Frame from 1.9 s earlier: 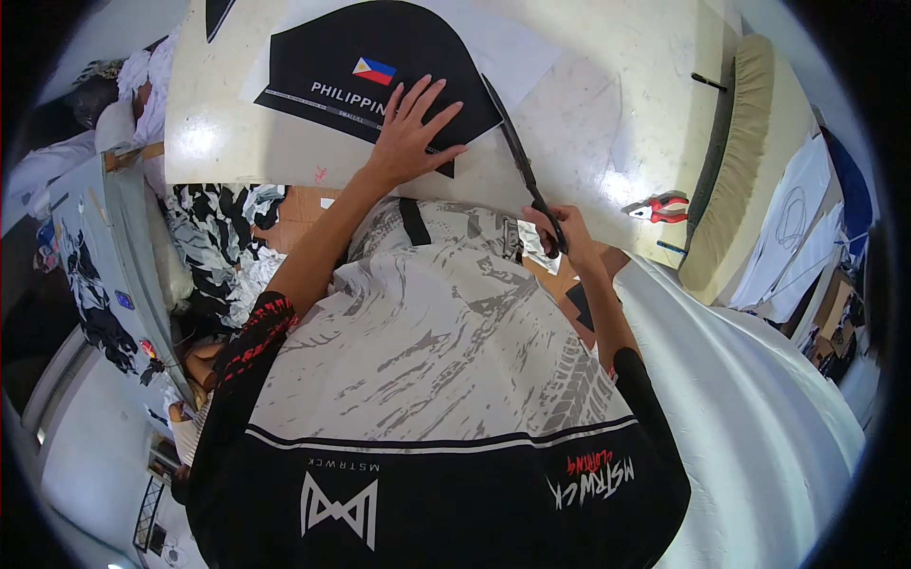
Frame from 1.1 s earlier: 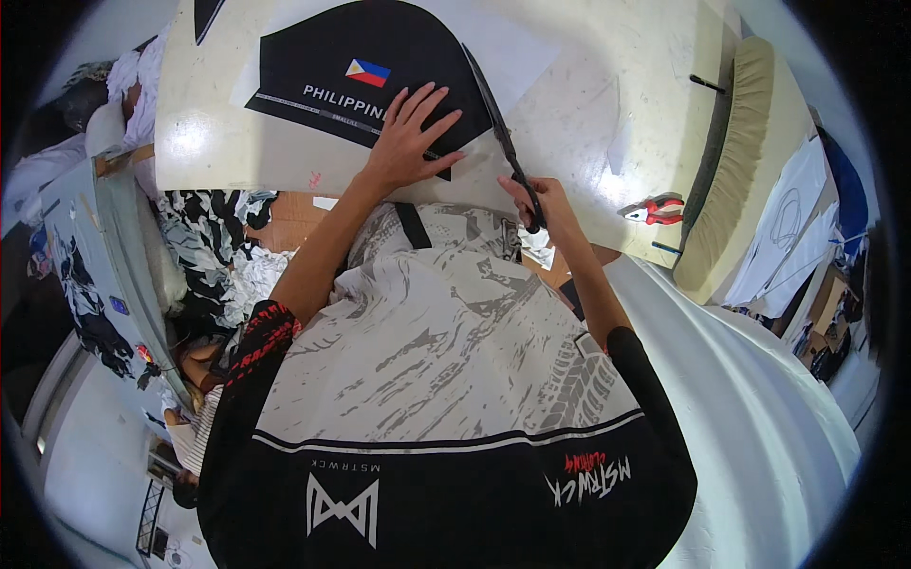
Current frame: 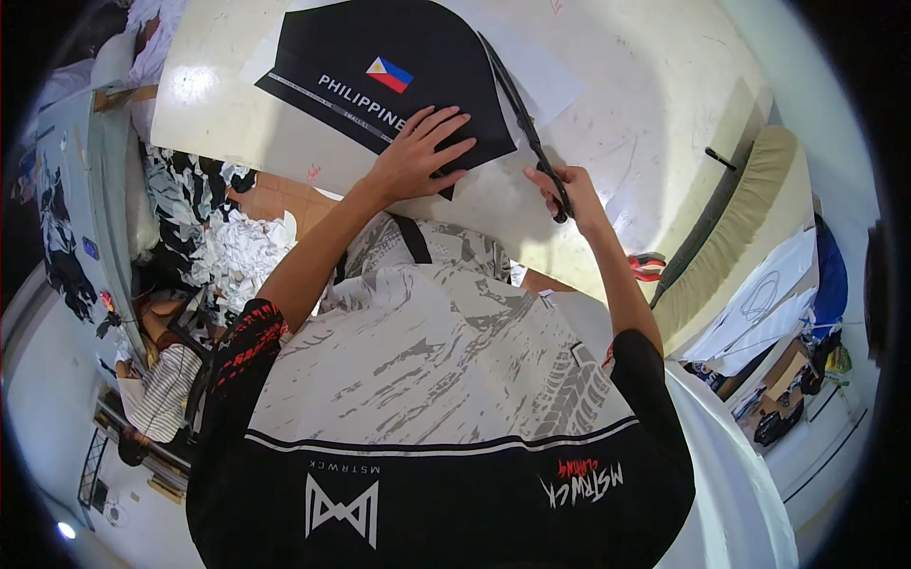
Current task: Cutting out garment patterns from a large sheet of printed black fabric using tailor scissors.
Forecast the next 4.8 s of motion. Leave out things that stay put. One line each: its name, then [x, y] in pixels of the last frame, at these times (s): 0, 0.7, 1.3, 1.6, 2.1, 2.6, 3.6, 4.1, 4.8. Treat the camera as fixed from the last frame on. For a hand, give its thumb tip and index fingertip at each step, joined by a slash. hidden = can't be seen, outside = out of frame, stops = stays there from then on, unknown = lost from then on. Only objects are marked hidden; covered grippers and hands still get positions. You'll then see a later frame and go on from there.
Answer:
black tailor scissors: [530, 131] [524, 85] [522, 56] [522, 51] [550, 115] [511, 142] [506, 94] [495, 68] [478, 49]
black PHILIPPINES sleeve panel: [390, 83] [386, 81] [386, 82] [383, 83] [381, 99] [363, 108] [358, 106] stops
left hand: [462, 172]/[473, 144] [459, 175]/[472, 144] [462, 175]/[473, 145] [463, 175]/[473, 144] [431, 207]/[442, 175] [371, 166]/[333, 113] [361, 147]/[314, 97] [363, 115]/[311, 65] [367, 115]/[316, 61]
right hand: [527, 170]/[547, 193] [536, 124]/[562, 149] [546, 97]/[578, 114] [546, 95]/[578, 102] [565, 166]/[589, 183] [525, 186]/[545, 208] [524, 131]/[553, 149] [518, 108]/[553, 117] [506, 84]/[542, 94]

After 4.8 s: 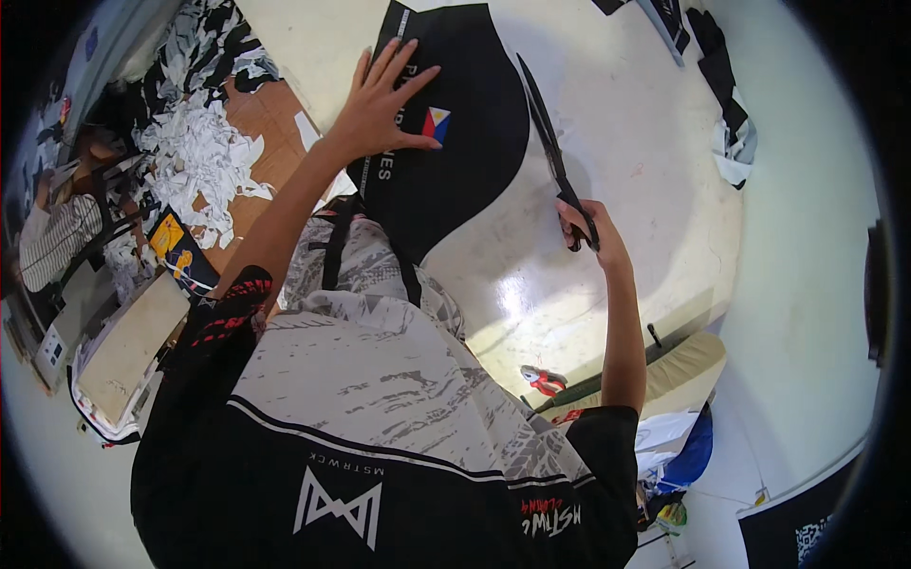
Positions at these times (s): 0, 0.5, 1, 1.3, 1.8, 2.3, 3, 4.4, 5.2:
black tailor scissors: [555, 161] [548, 139] [544, 138] [537, 126] [533, 114] [535, 109] [559, 131] [499, 274] [495, 269]
black PHILIPPINES sleeve panel: [438, 128] [437, 125] [443, 125] [446, 129] [449, 128] [451, 130] [395, 34] hidden [455, 132]
left hand: [438, 144]/[443, 69] [440, 144]/[443, 68] [445, 145]/[446, 71] [447, 148]/[449, 72] [451, 146]/[452, 71] [455, 150]/[454, 78] [464, 77]/[471, 37] unknown
right hand: [554, 202]/[570, 225] [547, 179]/[566, 206] [540, 180]/[559, 210] [531, 164]/[548, 196] [521, 147]/[543, 183] [520, 141]/[543, 176] [532, 178]/[554, 176] [470, 311]/[465, 328] [465, 303]/[457, 317]

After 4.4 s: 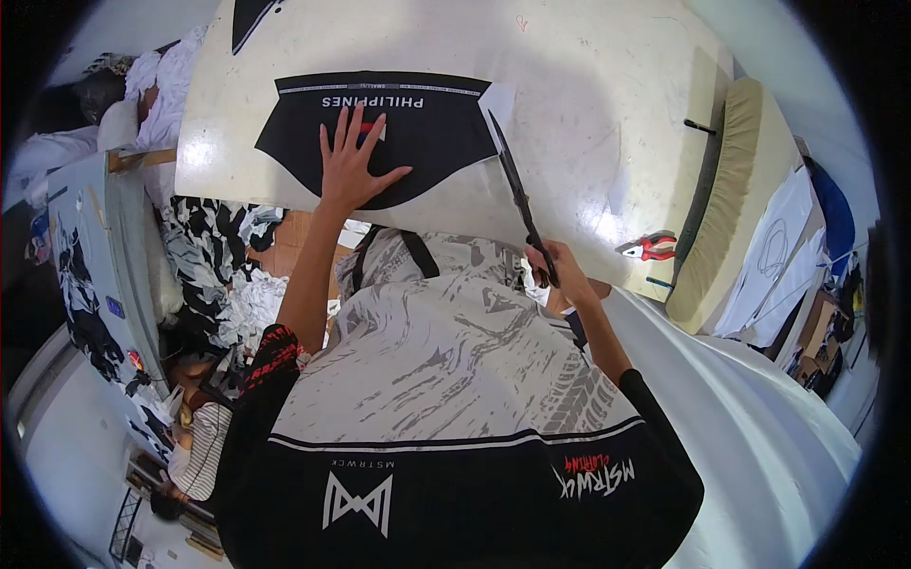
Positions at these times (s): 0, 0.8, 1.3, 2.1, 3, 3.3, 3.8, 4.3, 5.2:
black tailor scissors: [520, 196] [512, 195] [517, 205] [516, 196] [523, 227] [540, 237] [528, 238] [502, 203] [496, 202]
black PHILIPPINES sleeve panel: hidden [376, 131] hidden hidden [347, 103] [323, 72] [367, 79] [378, 100] [376, 111]
right hand: [522, 245]/[535, 263] [511, 241]/[520, 260] [512, 244]/[523, 265] [513, 231]/[529, 255] [534, 270]/[541, 284] [546, 281]/[561, 295] [543, 280]/[550, 288] [529, 241]/[547, 248] [517, 241]/[540, 247]

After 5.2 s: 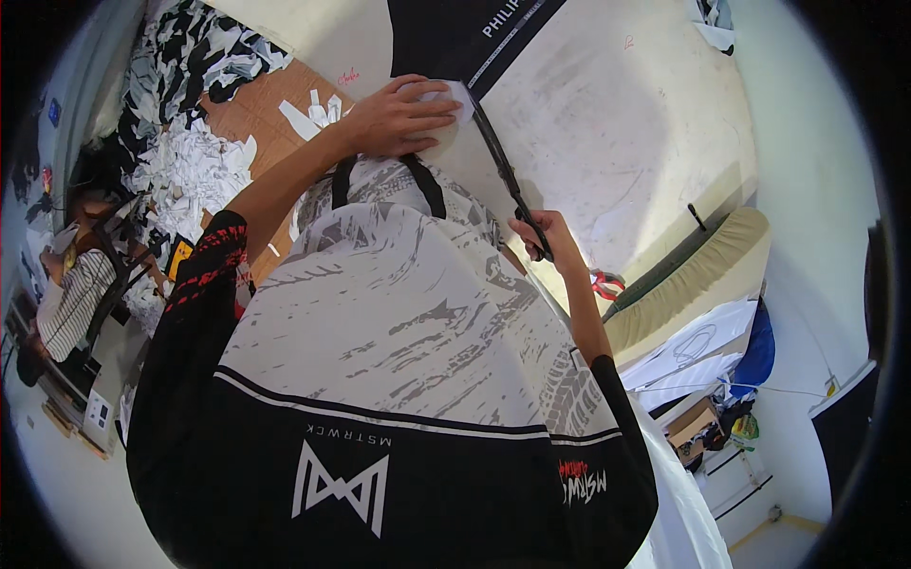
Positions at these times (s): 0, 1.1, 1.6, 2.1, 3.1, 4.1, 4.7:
black tailor scissors: [508, 176] [522, 200] [536, 188] [536, 188] [558, 169] [630, 151] [643, 146]
black PHILIPPINES sleeve panel: [458, 28] outside outside [445, 43] hidden hidden hidden
small white fabric scrap: [450, 111] [418, 102] hidden hidden hidden hidden hidden
left hand: [431, 140]/[453, 119] [366, 125]/[387, 111] [382, 129]/[397, 114] [427, 116]/[428, 106] [661, 40]/[671, 29] [608, 46]/[629, 37] [650, 58]/[667, 42]
right hand: [509, 221]/[524, 237] [513, 249]/[519, 260] [520, 223]/[523, 242] [522, 222]/[523, 243] [528, 188]/[517, 207] [594, 173]/[618, 176] [597, 148]/[623, 146]

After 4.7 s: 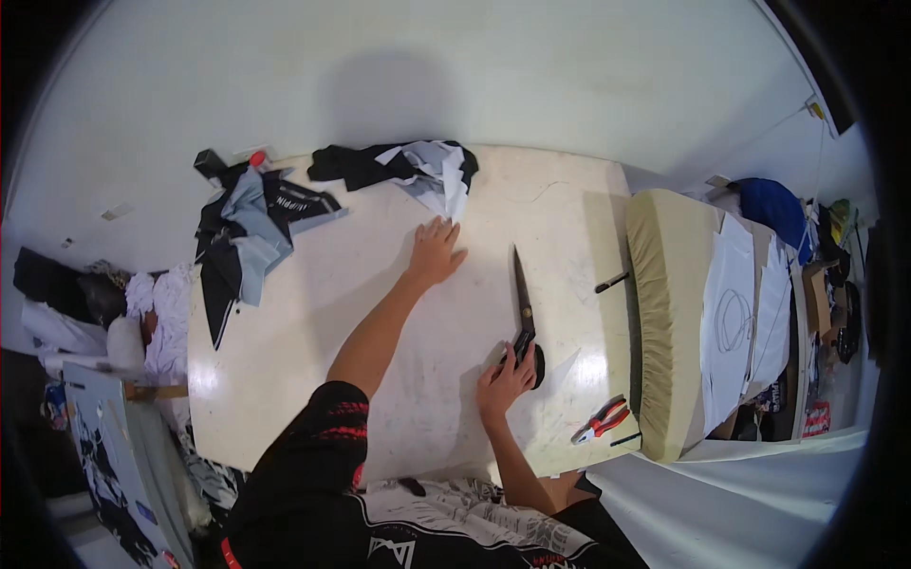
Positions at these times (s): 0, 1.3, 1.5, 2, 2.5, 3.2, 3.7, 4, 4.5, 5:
black tailor scissors: [525, 316] [495, 459] [495, 459] [495, 459] [495, 459] [495, 459] [506, 376] [500, 389] [510, 420] [501, 378]
large black fabric panel with white margins: [401, 168] [390, 427] [390, 398] [388, 401] [380, 279] [325, 360] [305, 372] [283, 395] [373, 435] [418, 378]
left hand: [461, 252]/[453, 225] [319, 463]/[308, 453] [278, 408]/[272, 422] [269, 482]/[269, 464] [161, 263]/[154, 244] [305, 398]/[271, 381] [313, 441]/[289, 413] [237, 422]/[213, 416] [460, 440]/[459, 402] [327, 378]/[303, 334]
right hand: [499, 366]/[510, 343] [400, 362]/[392, 345] [436, 344]/[428, 328] [551, 306]/[546, 277] [561, 109]/[570, 84] [490, 406]/[491, 390] [516, 360]/[532, 346] [513, 367]/[531, 355] [518, 380]/[515, 383] [521, 367]/[536, 355]

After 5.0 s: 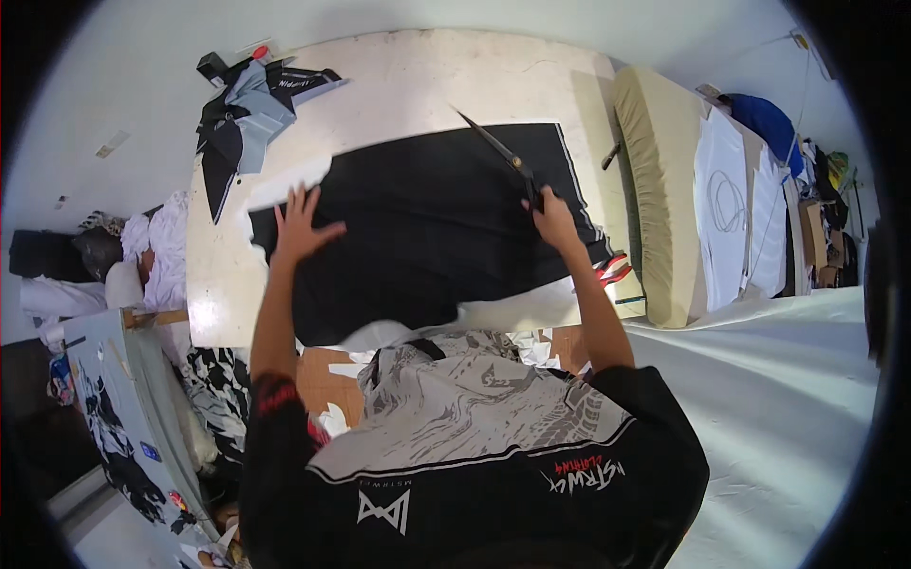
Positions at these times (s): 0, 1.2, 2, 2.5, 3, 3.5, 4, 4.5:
black tailor scissors: [515, 162] [555, 280] [525, 316] [477, 317] [468, 314] [472, 313] [455, 310] [438, 308]
large black fabric panel with white margins: [427, 228] [390, 196] [383, 234] [405, 242] [407, 251] [412, 252] [416, 242] [420, 233]
left hand: [339, 228]/[315, 187] [264, 202]/[236, 200] [428, 311]/[417, 292] [440, 306]/[446, 307] [433, 306]/[436, 308] [436, 306]/[440, 307] [445, 305]/[448, 308] [451, 303]/[456, 305]
right hand: [527, 201]/[540, 193] [572, 320]/[578, 329] [574, 345]/[589, 344] [537, 334]/[546, 336] [524, 329]/[536, 330] [526, 325]/[544, 325] [513, 319]/[532, 317] [497, 314]/[516, 315]

